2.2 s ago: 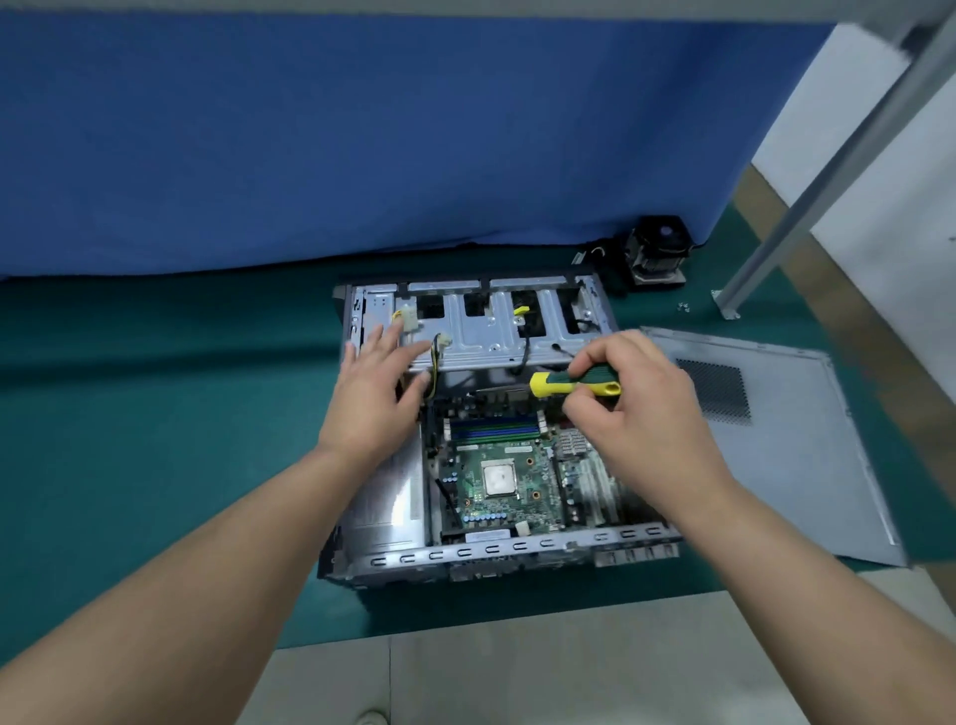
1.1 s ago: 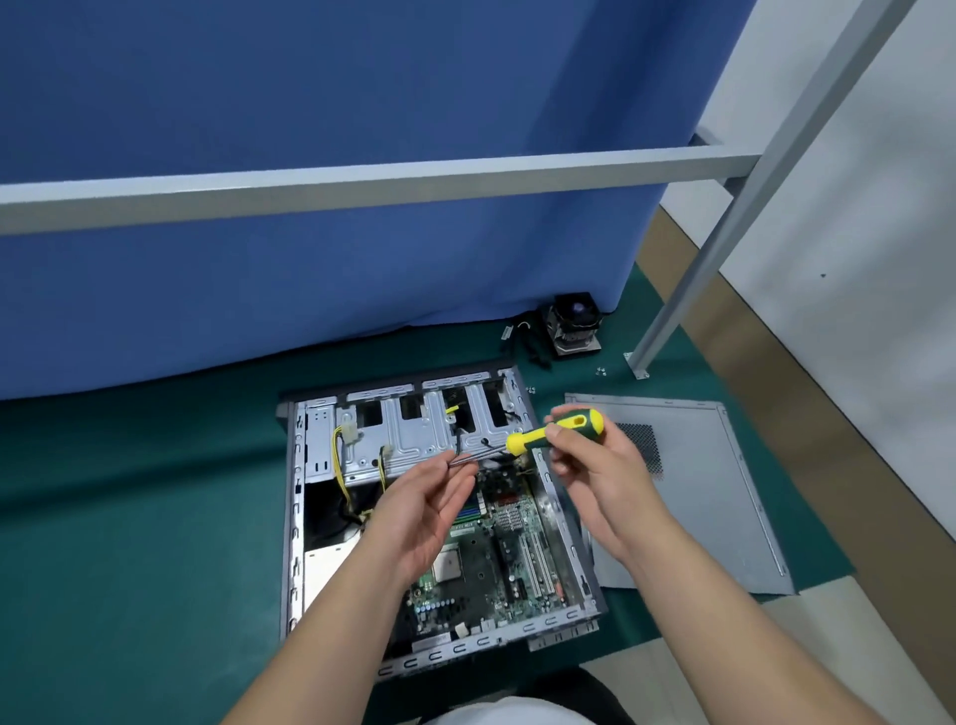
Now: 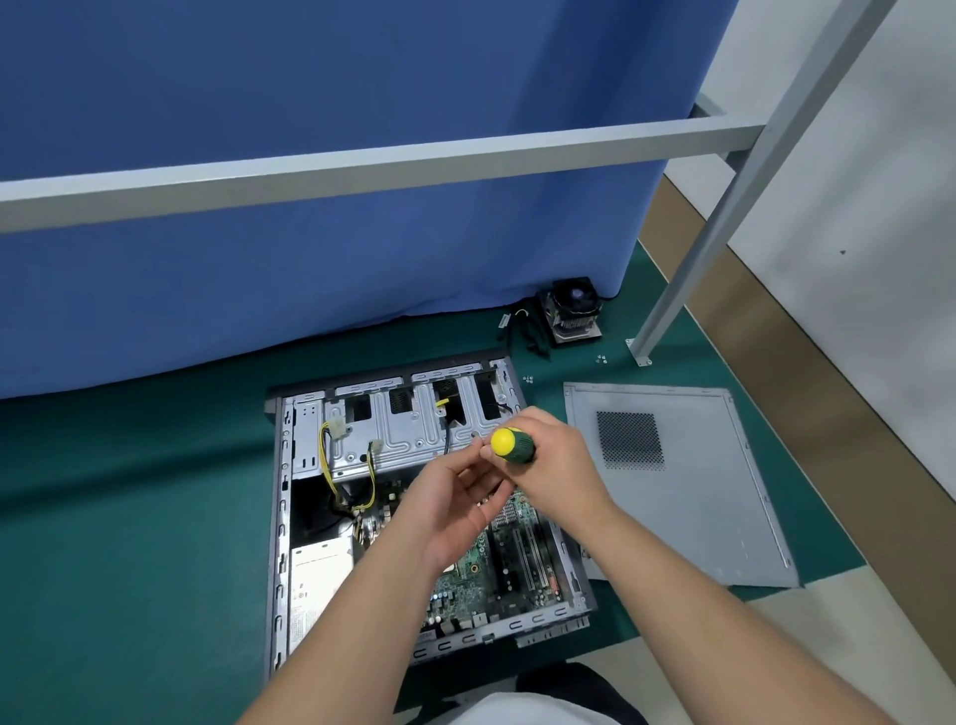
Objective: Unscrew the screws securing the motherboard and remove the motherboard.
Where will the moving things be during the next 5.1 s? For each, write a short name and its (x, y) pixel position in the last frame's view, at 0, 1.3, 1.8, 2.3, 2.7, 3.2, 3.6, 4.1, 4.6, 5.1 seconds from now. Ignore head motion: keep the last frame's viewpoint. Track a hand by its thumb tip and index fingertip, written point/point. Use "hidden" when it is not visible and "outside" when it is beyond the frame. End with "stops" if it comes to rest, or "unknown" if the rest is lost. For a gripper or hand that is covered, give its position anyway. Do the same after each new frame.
yellow and green screwdriver: (511, 445) (548, 357) (542, 368) (573, 359) (592, 412) (558, 450) stops
green motherboard: (481, 565) (481, 565) (481, 565) (481, 565) (481, 565) (481, 565) (481, 565) (481, 565) (466, 540) (460, 546)
left hand: (491, 446)/(502, 447) (476, 394)/(477, 364) (474, 395)/(476, 366) (475, 395)/(477, 365) (459, 415)/(453, 380) (446, 433)/(431, 394) (448, 434)/(433, 395) (441, 463)/(441, 437) (434, 580)/(435, 569) (369, 577)/(380, 582)
right hand: (487, 453)/(489, 444) (549, 374)/(551, 373) (539, 380)/(544, 379) (556, 357)/(574, 373) (567, 421)/(570, 404) (568, 467)/(549, 453) (568, 476)/(549, 456) (557, 438)/(548, 425) (494, 567)/(495, 558) (494, 570)/(498, 562)

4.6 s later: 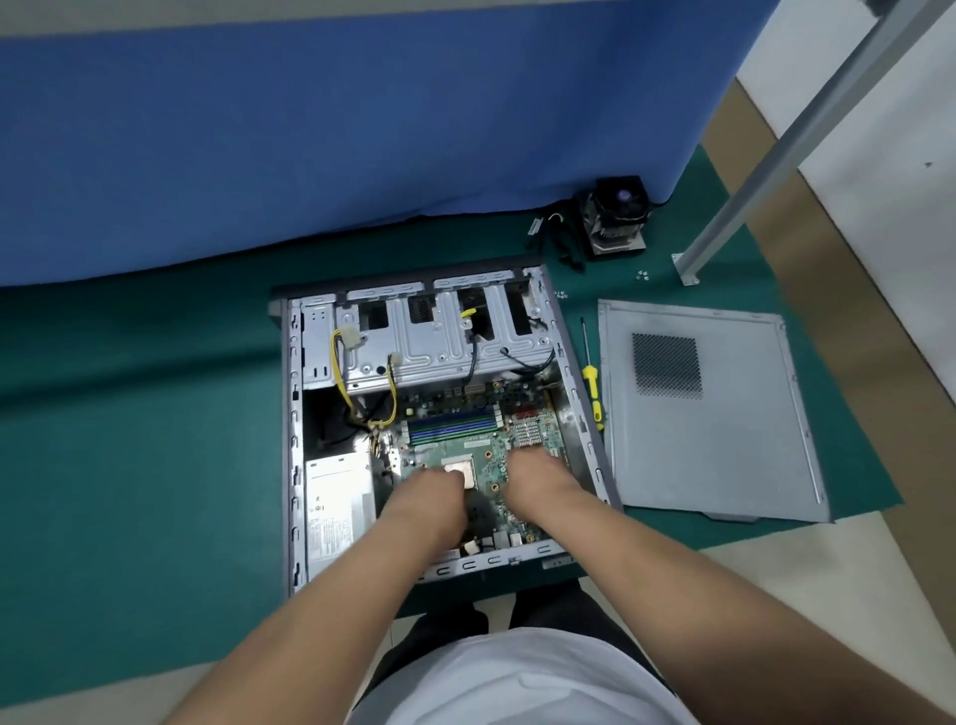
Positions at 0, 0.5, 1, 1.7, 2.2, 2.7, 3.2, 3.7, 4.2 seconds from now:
left hand: (454, 500)/(454, 489) (387, 495)/(399, 499) (392, 540)/(380, 544) (415, 571)/(372, 551) (459, 539)/(409, 567) (455, 487)/(431, 476) (449, 486)/(443, 476) (444, 477)/(449, 467) (443, 464)/(446, 446)
right hand: (516, 490)/(516, 480) (516, 492)/(519, 484) (502, 491)/(519, 490) (499, 486)/(518, 483) (510, 488)/(517, 483) (527, 479)/(519, 477) (524, 479)/(519, 474) (510, 471)/(517, 467) (519, 472)/(515, 454)

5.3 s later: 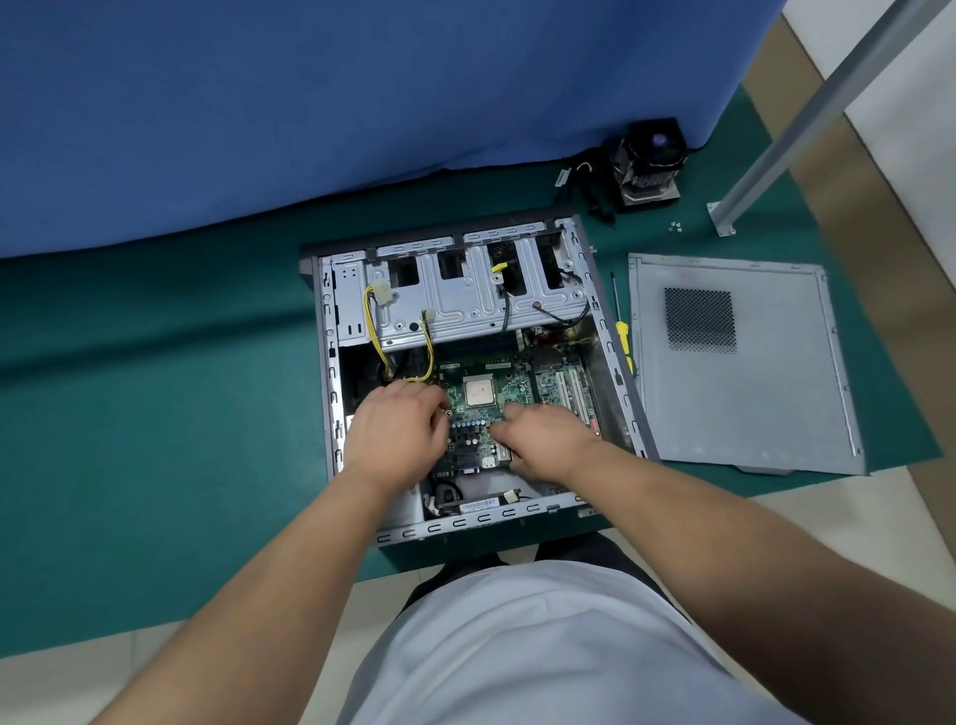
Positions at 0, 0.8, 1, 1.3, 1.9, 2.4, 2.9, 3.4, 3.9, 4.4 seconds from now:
green motherboard: (502, 396) (505, 406) (497, 417) (512, 422) (540, 431) (584, 295) (751, 258) (795, 347) (794, 331) (780, 338)
left hand: (439, 409)/(443, 405) (422, 371)/(436, 360) (418, 393)/(427, 364) (428, 382)/(424, 379) (437, 368)/(448, 358) (453, 263)/(463, 244) (656, 255)/(671, 228) (714, 340)/(686, 341) (726, 388)/(728, 341) (697, 410)/(720, 361)
right hand: (517, 463)/(507, 440) (508, 429)/(497, 390) (503, 431)/(493, 390) (522, 420)/(510, 387) (548, 415)/(531, 391) (622, 237)/(602, 230) (744, 303)/(748, 315) (806, 368)/(831, 358) (788, 372)/(806, 337) (763, 405)/(744, 359)

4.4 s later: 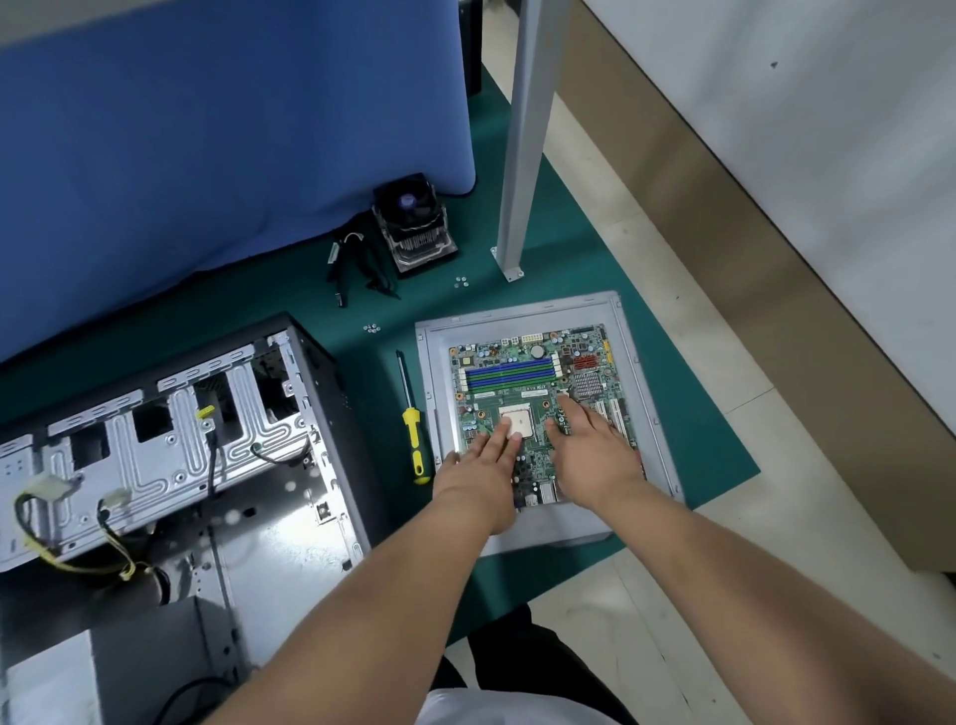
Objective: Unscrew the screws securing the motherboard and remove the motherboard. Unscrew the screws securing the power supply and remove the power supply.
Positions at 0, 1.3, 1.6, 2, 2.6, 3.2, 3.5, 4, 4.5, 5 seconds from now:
green motherboard: (538, 416) (459, 467) stops
open metal computer case: (172, 538) (186, 574) (150, 579) (142, 567) (152, 560) (143, 569) (126, 575) (144, 581) (121, 597) (110, 594)
left hand: (495, 497)/(517, 430) (114, 524)/(160, 439) (72, 545)/(96, 460) (105, 571)/(63, 500) (140, 567)/(144, 553) (147, 572)/(127, 564) (137, 575)/(102, 591) (156, 587)/(130, 598) (161, 609)/(154, 603) (289, 604)/(293, 574)
right hand: (569, 468)/(547, 417) (370, 544)/(364, 486) (334, 487)/(316, 463) (307, 394)/(288, 400) (241, 600)/(297, 580) (270, 555)/(309, 561) (270, 518)/(313, 516) (284, 497)/(322, 496) (252, 519)/(268, 501) (277, 570)/(295, 557)

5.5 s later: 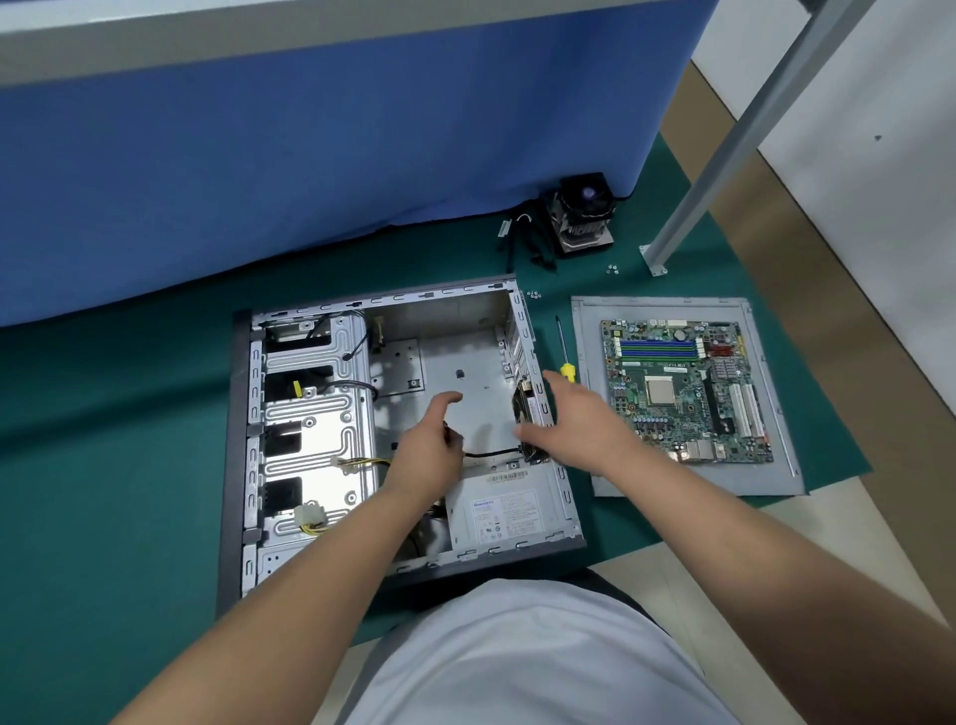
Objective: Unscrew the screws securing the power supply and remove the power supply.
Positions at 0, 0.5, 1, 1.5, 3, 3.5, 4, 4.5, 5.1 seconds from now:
yellow and green screwdriver: (568, 369) (568, 369) (568, 369) (593, 347) (587, 362) (621, 387) (612, 400) (596, 401) (587, 406)
open metal computer case: (393, 438) (386, 440) (331, 455) (320, 463) stops
left hand: (453, 439)/(460, 400) (441, 457)/(468, 452) (437, 478)/(450, 475) (451, 482)/(463, 478) (476, 403)/(481, 410) (430, 416)/(440, 417) (443, 470)/(466, 470) (446, 474)/(469, 475) (437, 473)/(464, 474)
right hand: (520, 424)/(545, 373) (520, 443)/(534, 414) (471, 457)/(490, 423) (547, 406)/(553, 381) (568, 354)/(600, 334) (598, 395)/(644, 370) (577, 430)/(614, 414) (571, 432)/(607, 416) (594, 411)/(606, 422)

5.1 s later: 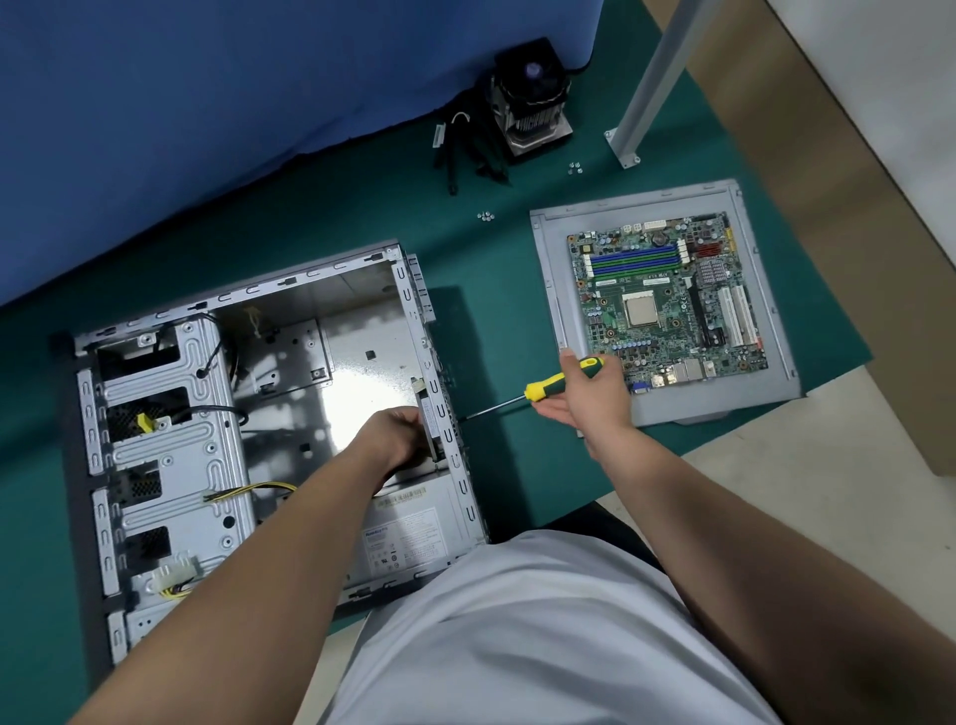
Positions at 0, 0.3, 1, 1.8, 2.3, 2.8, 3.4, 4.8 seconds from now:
right hand: (566, 351)/(582, 358) (578, 358)/(577, 371) (579, 372)/(567, 364) (578, 382)/(563, 372) (581, 370)/(565, 360) (574, 365)/(563, 355) (576, 338)/(576, 371) (575, 351)/(574, 376)

